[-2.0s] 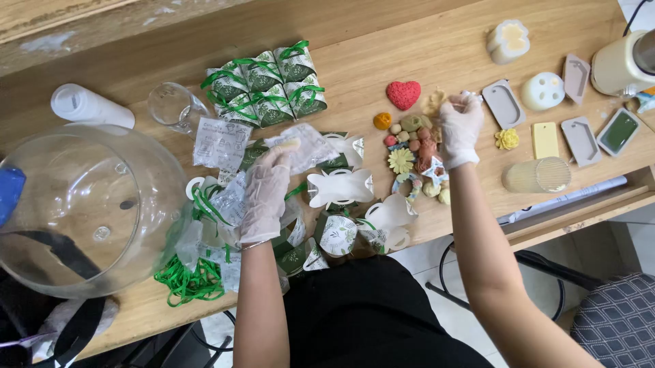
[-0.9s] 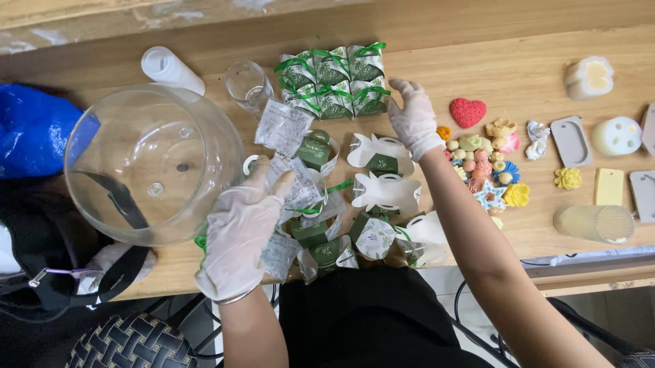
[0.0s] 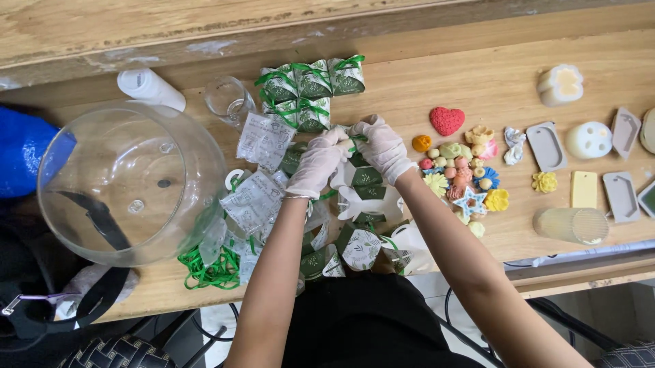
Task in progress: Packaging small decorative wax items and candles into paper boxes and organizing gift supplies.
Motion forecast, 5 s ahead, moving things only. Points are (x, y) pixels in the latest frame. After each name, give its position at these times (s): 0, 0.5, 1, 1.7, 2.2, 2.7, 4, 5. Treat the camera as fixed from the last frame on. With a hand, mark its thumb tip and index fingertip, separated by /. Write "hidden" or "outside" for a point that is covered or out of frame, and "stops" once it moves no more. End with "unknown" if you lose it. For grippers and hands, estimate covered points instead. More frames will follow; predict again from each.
green ribbon: (355, 140) (340, 150) (342, 141) (351, 131) (351, 132) (352, 131) (356, 123) (359, 124)
left hand: (346, 154)/(349, 144) (328, 165)/(327, 170) (341, 157)/(340, 115) (352, 149)/(347, 132) (340, 139)/(341, 133) (353, 148)/(348, 144) (357, 138)/(351, 130) (355, 139)/(354, 129)
right hand: (356, 141)/(350, 129) (351, 145)/(348, 132) (353, 128)/(355, 124) (355, 143)/(358, 133) (359, 144)/(358, 135) (358, 146)/(360, 135) (362, 140)/(365, 136) (360, 146)/(363, 141)

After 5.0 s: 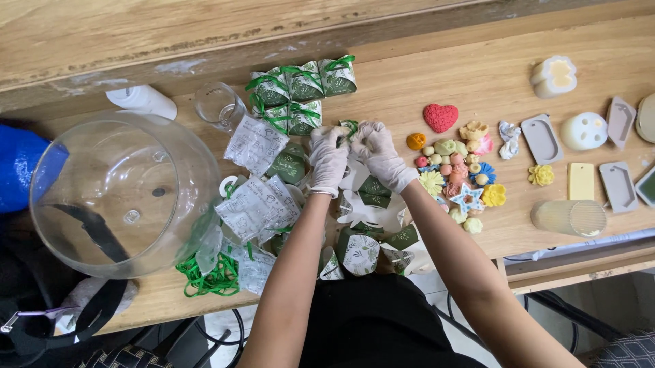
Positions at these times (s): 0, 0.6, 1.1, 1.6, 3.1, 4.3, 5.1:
green and white leaf-print gift box: (348, 138) (357, 142) (368, 150) (362, 149) (360, 148) (333, 146) (335, 176)
green ribbon: (349, 127) (357, 126) (367, 132) (361, 134) (373, 116) (212, 196) (216, 203)
left hand: (347, 141)/(345, 131) (364, 143)/(354, 123) (372, 145)/(364, 140) (352, 137)/(346, 131) (352, 135)/(347, 134) (185, 261)/(161, 267) (314, 177)/(323, 161)
right hand: (352, 148)/(354, 143) (366, 128)/(367, 128) (375, 125)/(377, 124) (380, 134)/(382, 123) (382, 101)/(383, 103) (317, 138)/(326, 130) (359, 179)/(364, 150)

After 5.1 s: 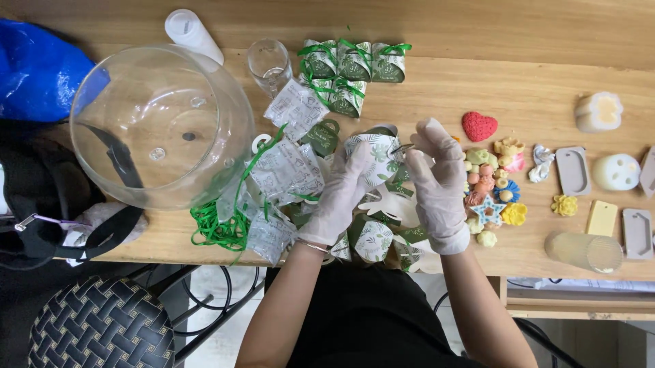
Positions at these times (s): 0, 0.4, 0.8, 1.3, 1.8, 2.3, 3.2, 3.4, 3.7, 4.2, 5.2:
green and white leaf-print gift box: (374, 156) (365, 164) (379, 162) (389, 178) (387, 195) (370, 191) (393, 196) (388, 166) stops
small yellow wax figure: hidden hidden hidden hidden (367, 192) (341, 187) (307, 194) (307, 194) (315, 188) (330, 174) (449, 194)
printed clear plastic sachet: hidden hidden hidden hidden (376, 195) (350, 188) (308, 196) (308, 196) (316, 189) (331, 176) (457, 196)
left hand: (362, 148)/(369, 137) (353, 154)/(360, 144) (357, 157)/(355, 134) (393, 185)/(380, 163) (358, 194)/(356, 179) (293, 174)/(293, 159) (295, 224)/(288, 184) (305, 212)/(298, 194) (327, 179)/(317, 176) (335, 190)/(324, 166) (431, 187)/(440, 184)
right hand: (407, 159)/(419, 131) (420, 156)/(414, 144) (440, 158)/(430, 147) (400, 185)/(438, 149) (410, 197)/(433, 172) (394, 201)/(413, 176) (394, 221)/(404, 205) (374, 215)/(407, 209) (367, 225)/(383, 212) (392, 206)/(393, 195) (468, 198)/(460, 193)

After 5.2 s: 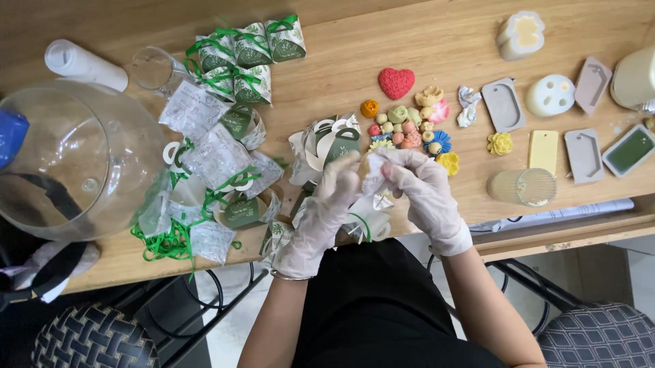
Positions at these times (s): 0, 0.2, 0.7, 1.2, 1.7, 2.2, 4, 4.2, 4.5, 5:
small yellow wax figure: (366, 172) (354, 184) (307, 184) (262, 179) (214, 174) (289, 191) (448, 102) stops
printed clear plastic sachet: (375, 172) (367, 174) (328, 173) (276, 180) (247, 176) (277, 181) hidden hidden (369, 168) (273, 181)
left hand: (341, 170)/(360, 163) (378, 194)/(360, 170) (322, 181)/(315, 166) (264, 199)/(275, 185) (215, 156)/(249, 158) (249, 171)/(245, 136) unknown
right hand: (387, 171)/(382, 167) (386, 166)/(377, 164) (375, 163)/(380, 155) (291, 177)/(289, 173) (236, 175)/(242, 165) (303, 188)/(301, 171) (629, 90)/(647, 92) (646, 134)/(636, 136) (421, 171)/(424, 140) (303, 172)/(303, 168)

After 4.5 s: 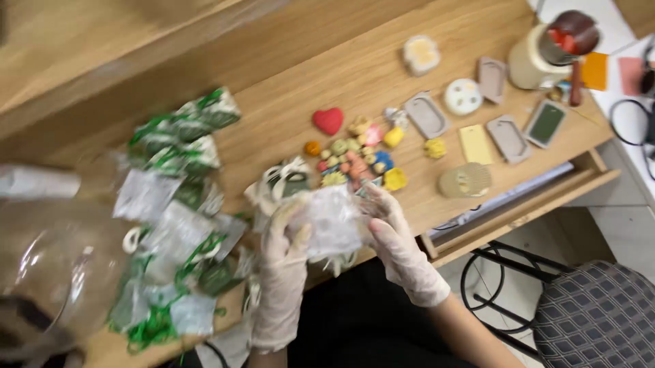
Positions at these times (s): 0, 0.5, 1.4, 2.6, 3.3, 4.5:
printed clear plastic sachet: (330, 220) (255, 244) (202, 276) (209, 280) stops
green and white leaf-print gift box: (192, 156) (192, 156) (217, 156) (229, 271) (241, 274) (289, 160)
green ribbon: (184, 155) (184, 155) (204, 153) (214, 250) (240, 271) (282, 155)
left hand: (312, 229)/(297, 204) (225, 301)/(173, 267) (177, 297)/(139, 271) (214, 284)/(203, 235) (203, 261)/(224, 241) (298, 175)/(265, 148)
right hand: (374, 220)/(370, 187) (267, 242)/(266, 238) (215, 158)/(220, 136) (241, 226)/(240, 218) (234, 250)/(227, 233) (293, 150)/(292, 138)

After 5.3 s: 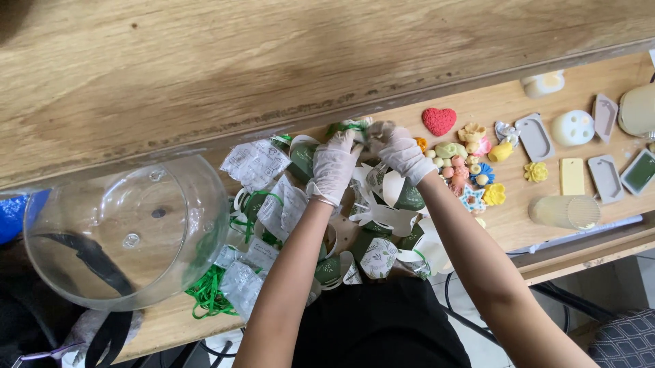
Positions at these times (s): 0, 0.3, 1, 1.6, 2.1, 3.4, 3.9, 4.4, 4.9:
green and white leaf-print gift box: (353, 133) (359, 131) (365, 146) (361, 151) (362, 144) (361, 137) (351, 143) (330, 152) (330, 152)
green ribbon: (351, 126) (374, 121) (367, 144) (360, 151) (361, 141) (359, 119) (342, 112) (284, 236) (263, 252)
left hand: (361, 147)/(355, 137) (359, 146)/(359, 133) (366, 132)/(357, 120) (361, 127)/(353, 119) (362, 125)/(360, 119) (360, 134)/(354, 133) (347, 132)/(337, 123) (273, 251)/(279, 243) (276, 266)/(205, 210)
right hand: (371, 141)/(368, 134) (391, 118)/(401, 99) (369, 128)/(373, 122) (364, 132)/(364, 126) (364, 133)/(365, 130) (376, 130)/(375, 129) (384, 94)/(378, 101) (339, 202)/(337, 197) (384, 134)/(387, 123)

